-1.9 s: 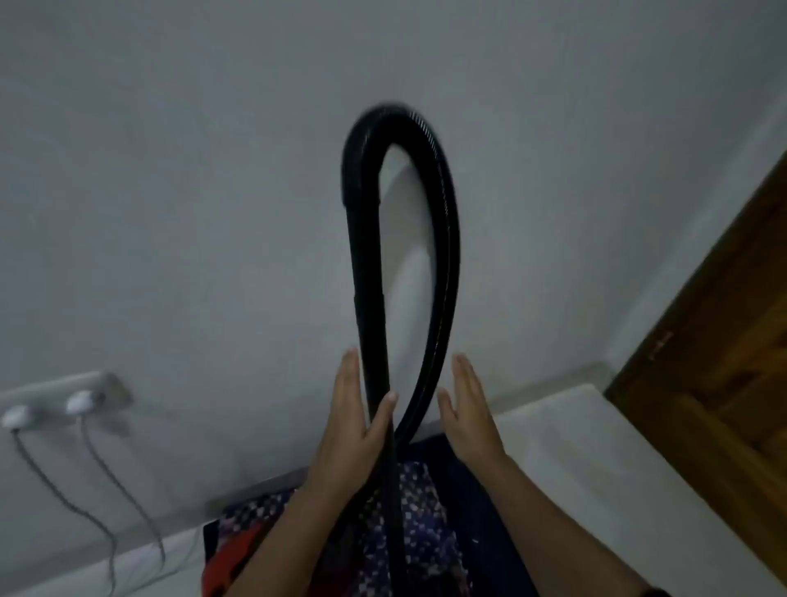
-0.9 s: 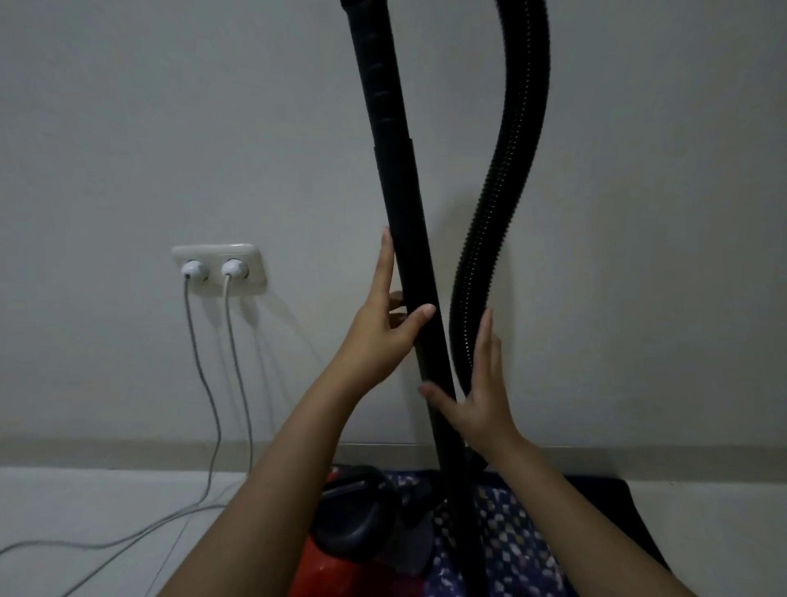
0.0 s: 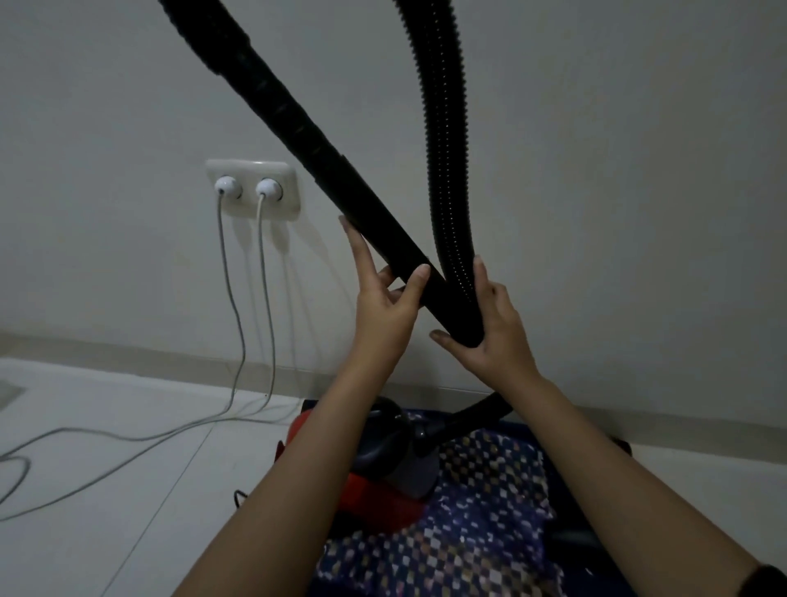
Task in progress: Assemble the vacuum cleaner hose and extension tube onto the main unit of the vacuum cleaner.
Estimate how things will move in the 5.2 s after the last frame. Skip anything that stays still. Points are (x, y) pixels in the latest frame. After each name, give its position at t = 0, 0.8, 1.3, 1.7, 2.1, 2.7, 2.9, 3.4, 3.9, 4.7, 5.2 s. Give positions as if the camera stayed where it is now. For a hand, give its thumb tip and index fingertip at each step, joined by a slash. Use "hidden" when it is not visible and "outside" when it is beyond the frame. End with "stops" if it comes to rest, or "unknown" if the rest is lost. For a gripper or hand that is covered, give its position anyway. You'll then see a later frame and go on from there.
red and black vacuum cleaner body: (379, 474) (356, 466) (344, 455) (211, 378) outside hidden hidden hidden outside outside outside
black vacuum tube with hose and floor nozzle: (437, 295) (419, 304) (408, 215) outside hidden hidden hidden hidden hidden hidden hidden
left hand: (429, 264)/(345, 212) (371, 419)/(370, 387) (364, 414)/(370, 390) (273, 285)/(294, 267) outside/(106, 149) unknown
right hand: (428, 329)/(483, 248) (418, 332)/(456, 266) (406, 262)/(450, 179) outside unknown

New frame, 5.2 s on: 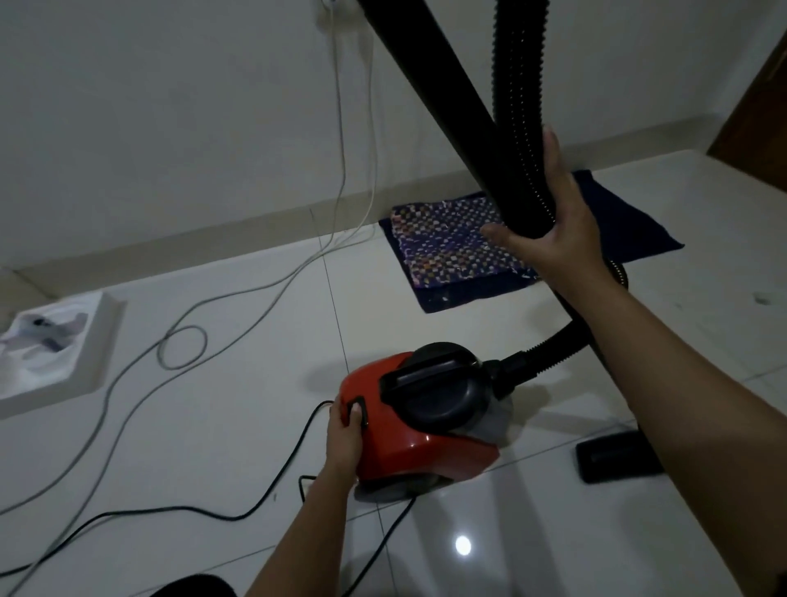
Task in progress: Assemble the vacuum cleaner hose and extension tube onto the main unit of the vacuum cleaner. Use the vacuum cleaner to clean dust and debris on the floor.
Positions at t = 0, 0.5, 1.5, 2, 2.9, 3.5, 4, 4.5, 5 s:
black vacuum tube with hose and floor nozzle: (510, 191) (502, 195) (604, 96) (610, 66) outside (341, 116) (417, 390) (477, 383) (573, 357)
left hand: (357, 402)/(346, 390) (361, 405)/(352, 395) outside outside unknown
right hand: (481, 224)/(544, 130) (474, 226)/(534, 124) (569, 168)/(692, 63) (573, 158)/(611, 84) (560, 55)/(557, 162) (420, 212)/(453, 279) (367, 383)/(491, 419) (443, 384)/(487, 387) (552, 355)/(629, 398)

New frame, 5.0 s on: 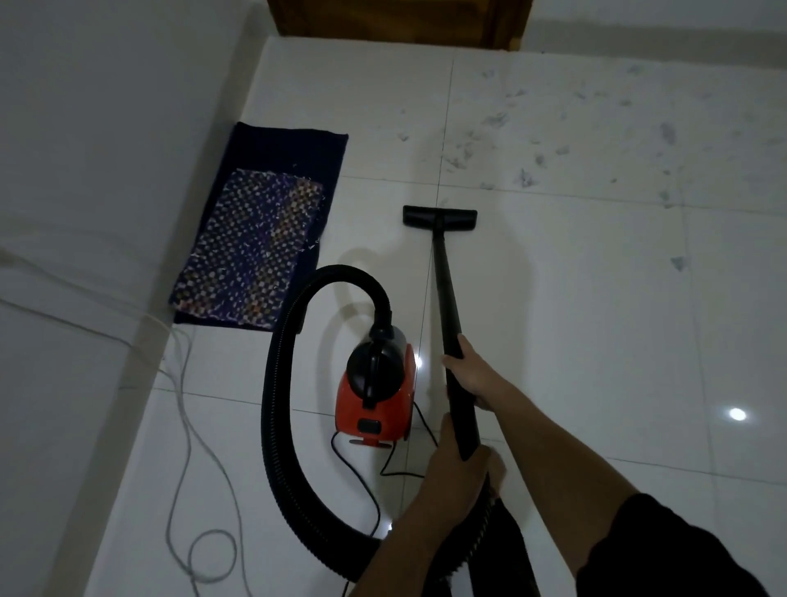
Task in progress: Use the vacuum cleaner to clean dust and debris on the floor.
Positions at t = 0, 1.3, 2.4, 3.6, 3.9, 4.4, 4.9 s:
black vacuum tube with hose and floor nozzle: (455, 363) (430, 178) (413, 115) (468, 238) (491, 264) (493, 265) (473, 224)
left hand: (484, 450)/(483, 416) (462, 210)/(445, 197) (432, 142)/(416, 137) (492, 299)/(485, 278) (519, 337)/(510, 312) (532, 319)/(520, 296) (499, 278)/(484, 254)
right hand: (441, 355)/(458, 330) (418, 187)/(428, 174) (405, 125)/(407, 119) (453, 245)/(461, 240) (475, 269)/(482, 261) (477, 279)/(485, 269) (460, 238)/(469, 231)

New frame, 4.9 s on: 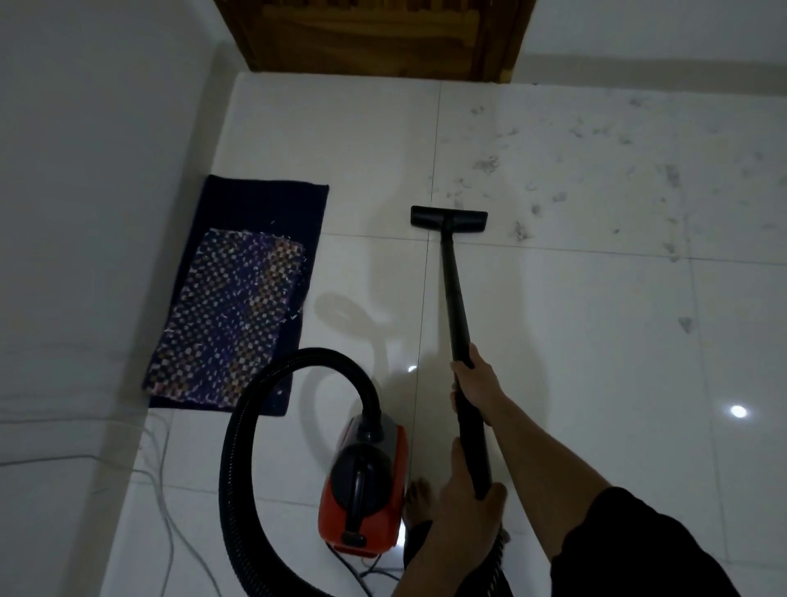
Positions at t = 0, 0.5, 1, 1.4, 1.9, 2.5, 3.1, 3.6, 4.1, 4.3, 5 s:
black vacuum tube with hose and floor nozzle: (464, 367) (464, 300) (491, 246) (485, 209) (459, 163) (458, 138) (469, 131) (511, 129) (548, 129) (561, 133) (572, 168)
left hand: (496, 487)/(478, 433) (494, 393)/(464, 350) (533, 324)/(489, 297) (529, 268)/(498, 242) (477, 202)/(459, 190) (465, 177)/(452, 158) (480, 167)/(466, 147) (525, 161)/(505, 145) (572, 168)/(561, 156) (591, 175)/(576, 156) (611, 224)/(595, 202)
right hand: (451, 367)/(461, 348) (455, 312)/(459, 297) (480, 262)/(490, 246) (474, 223)/(482, 213) (451, 176)/(468, 167) (449, 147)/(461, 141) (461, 143)/(471, 138) (500, 145)/(506, 142) (534, 149)/(534, 144) (545, 153)/(546, 146) (553, 187)/(555, 182)

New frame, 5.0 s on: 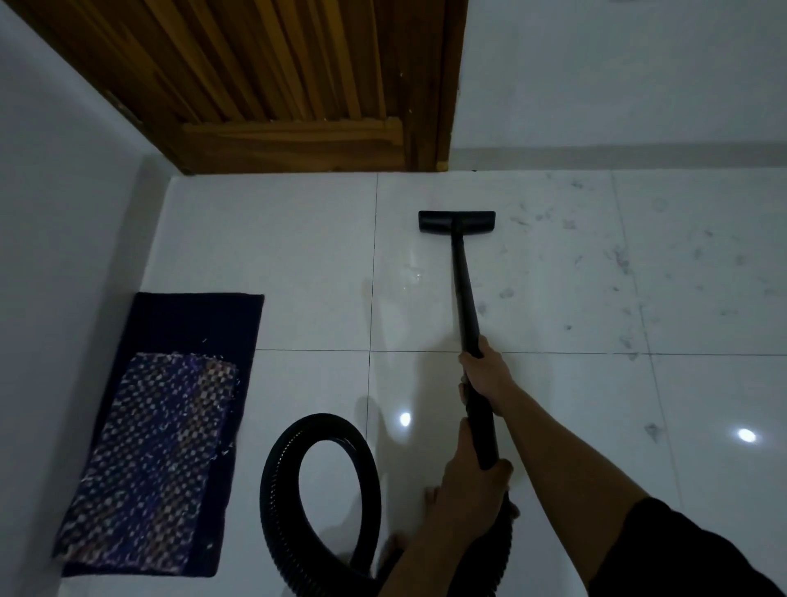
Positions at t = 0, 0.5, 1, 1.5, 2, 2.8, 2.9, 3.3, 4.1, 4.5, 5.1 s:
black vacuum tube with hose and floor nozzle: (472, 351) (471, 399) (484, 457) (492, 517) (474, 552) outside outside outside outside outside outside
left hand: (502, 465)/(489, 417) (503, 536)/(496, 481) outside/(505, 554) outside outside outside outside outside outside outside outside
right hand: (461, 359)/(468, 341) (460, 401)/(462, 386) (472, 453)/(476, 432) (481, 507)/(482, 484) (461, 535)/(465, 505) (457, 582)/(467, 540) (460, 587)/(468, 546) outside/(477, 586) outside outside outside

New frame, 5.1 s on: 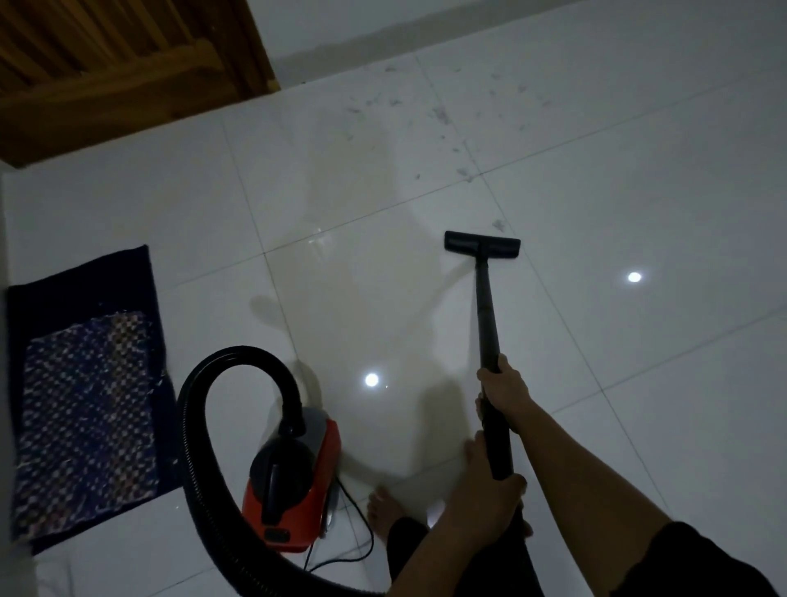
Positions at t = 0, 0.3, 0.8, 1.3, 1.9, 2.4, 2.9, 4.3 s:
black vacuum tube with hose and floor nozzle: (491, 367) (498, 339) (502, 282) (467, 259) (380, 220) (355, 194) (343, 156) (339, 92)
left hand: (520, 484)/(504, 440) (532, 443)/(523, 410) (558, 358)/(548, 322) (521, 323)/(512, 292) (414, 269)/(401, 242) (385, 231)/(377, 216) (372, 186)/(363, 175) (356, 113)/(350, 105)
right hand: (480, 375)/(487, 359) (484, 351)/(492, 333) (488, 296)/(497, 275) (457, 275)/(463, 252) (377, 239)/(389, 220) (354, 212)/(367, 196) (343, 175)/(352, 164) (338, 111)/(350, 100)

